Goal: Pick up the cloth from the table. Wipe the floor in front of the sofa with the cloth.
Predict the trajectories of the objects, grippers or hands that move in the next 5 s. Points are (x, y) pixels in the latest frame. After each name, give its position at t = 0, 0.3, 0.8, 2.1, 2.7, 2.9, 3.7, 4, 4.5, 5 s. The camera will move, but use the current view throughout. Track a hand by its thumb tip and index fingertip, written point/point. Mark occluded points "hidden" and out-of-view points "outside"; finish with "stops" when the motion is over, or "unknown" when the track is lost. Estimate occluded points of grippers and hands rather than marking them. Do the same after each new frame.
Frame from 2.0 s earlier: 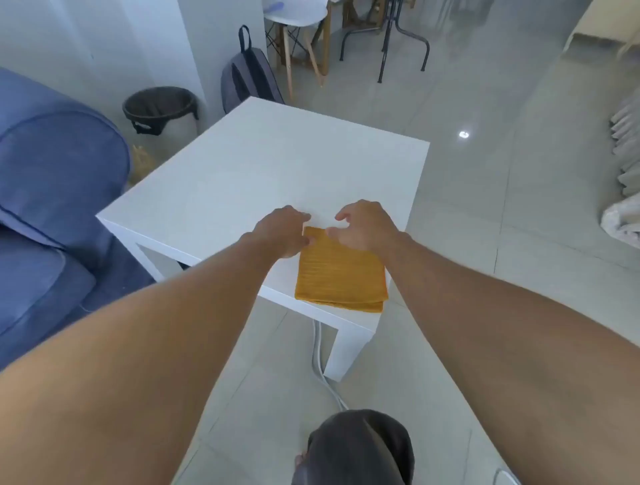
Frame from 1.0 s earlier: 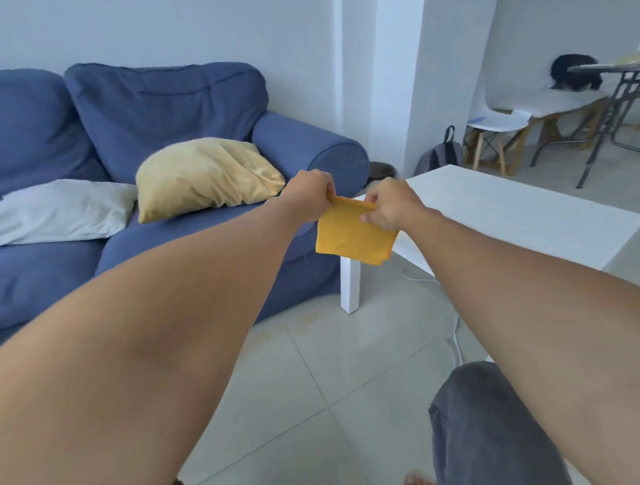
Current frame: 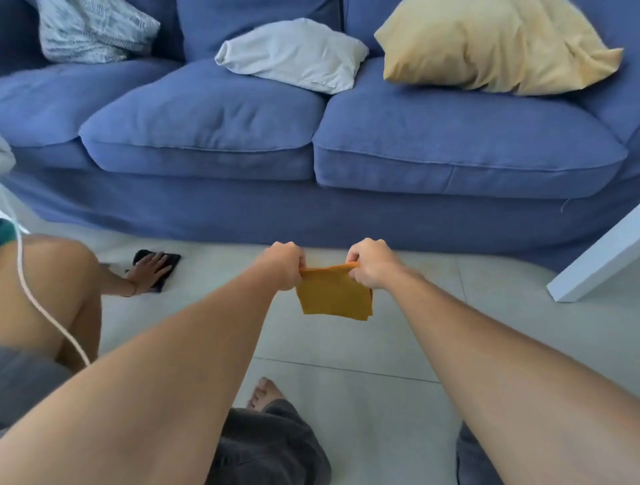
folded yellow cloth: (335, 291) (314, 271) (303, 276) (288, 281) (332, 336) (286, 324) (385, 321) (327, 320) (403, 287) (354, 316)
left hand: (294, 272)/(303, 272) (279, 257)/(288, 257) (282, 287)/(284, 270) (306, 275)/(295, 259) (352, 330)/(343, 307) (307, 316)/(296, 297) (407, 320)/(399, 298) (349, 317)/(339, 295) (424, 288)/(416, 270) (377, 314)/(367, 293)
right hand: (358, 272)/(348, 273) (330, 257)/(324, 257) (326, 301)/(327, 291) (382, 316)/(387, 300) (400, 324)/(404, 309) (398, 326)/(403, 310) (429, 327)/(434, 313) (452, 337)/(459, 320) (452, 335)/(458, 318) (486, 353)/(496, 336)

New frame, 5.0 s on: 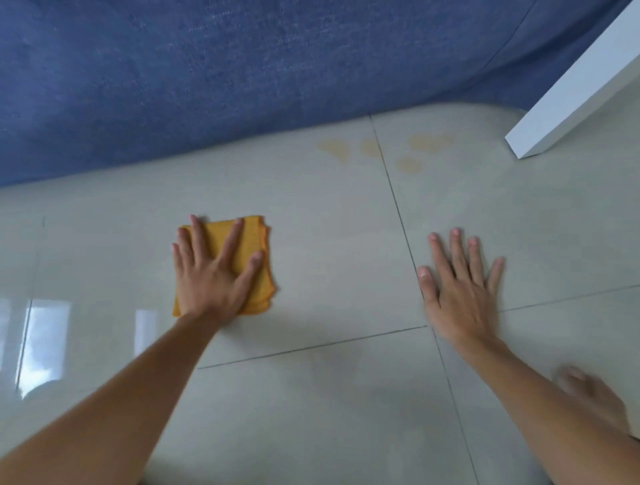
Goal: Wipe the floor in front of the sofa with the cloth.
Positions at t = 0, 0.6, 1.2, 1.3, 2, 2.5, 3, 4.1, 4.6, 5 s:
folded yellow cloth: (225, 266) (366, 212) (286, 183) (329, 165) (306, 206) (448, 202) (349, 164) (170, 318) (130, 218) (288, 176)
left hand: (255, 256)/(236, 223) (400, 216)/(389, 181) (317, 175)/(297, 146) (363, 158)/(345, 132) (338, 200)/(319, 168) (486, 210)/(480, 175) (382, 158)/(360, 128) (204, 304)/(182, 267) (157, 200)/(132, 177) (321, 165)/(301, 137)
right hand: (428, 271)/(440, 237) (435, 268)/(447, 236) (456, 262)/(466, 234) (456, 260)/(465, 233) (499, 262)/(505, 237) (517, 261)/(517, 238) (517, 255)/(522, 233) (321, 273)/(323, 250) (305, 270)/(313, 247) (406, 249)/(413, 227)

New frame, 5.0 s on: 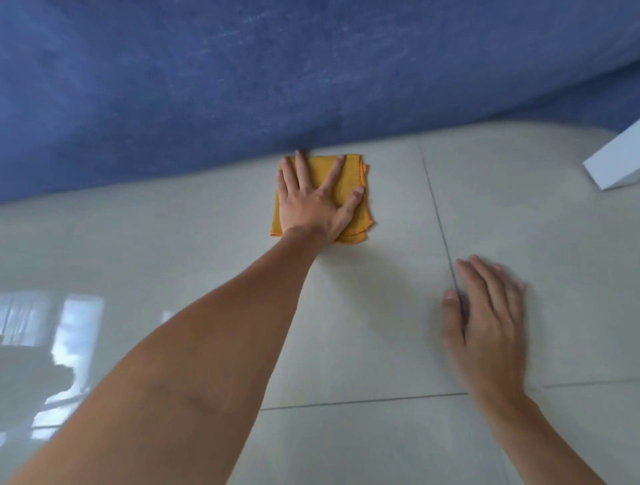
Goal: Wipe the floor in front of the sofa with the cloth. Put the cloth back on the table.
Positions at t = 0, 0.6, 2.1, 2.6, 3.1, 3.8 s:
folded yellow cloth: (322, 198) (508, 275) (143, 325) (84, 359) hidden hidden
left hand: (360, 188)/(339, 156) (557, 293)/(551, 242) (88, 297)/(109, 284) (13, 306)/(59, 288) unknown
right hand: (458, 294)/(467, 267) (599, 329)/(601, 306) (333, 335)/(351, 304) (121, 352)/(112, 264) unknown

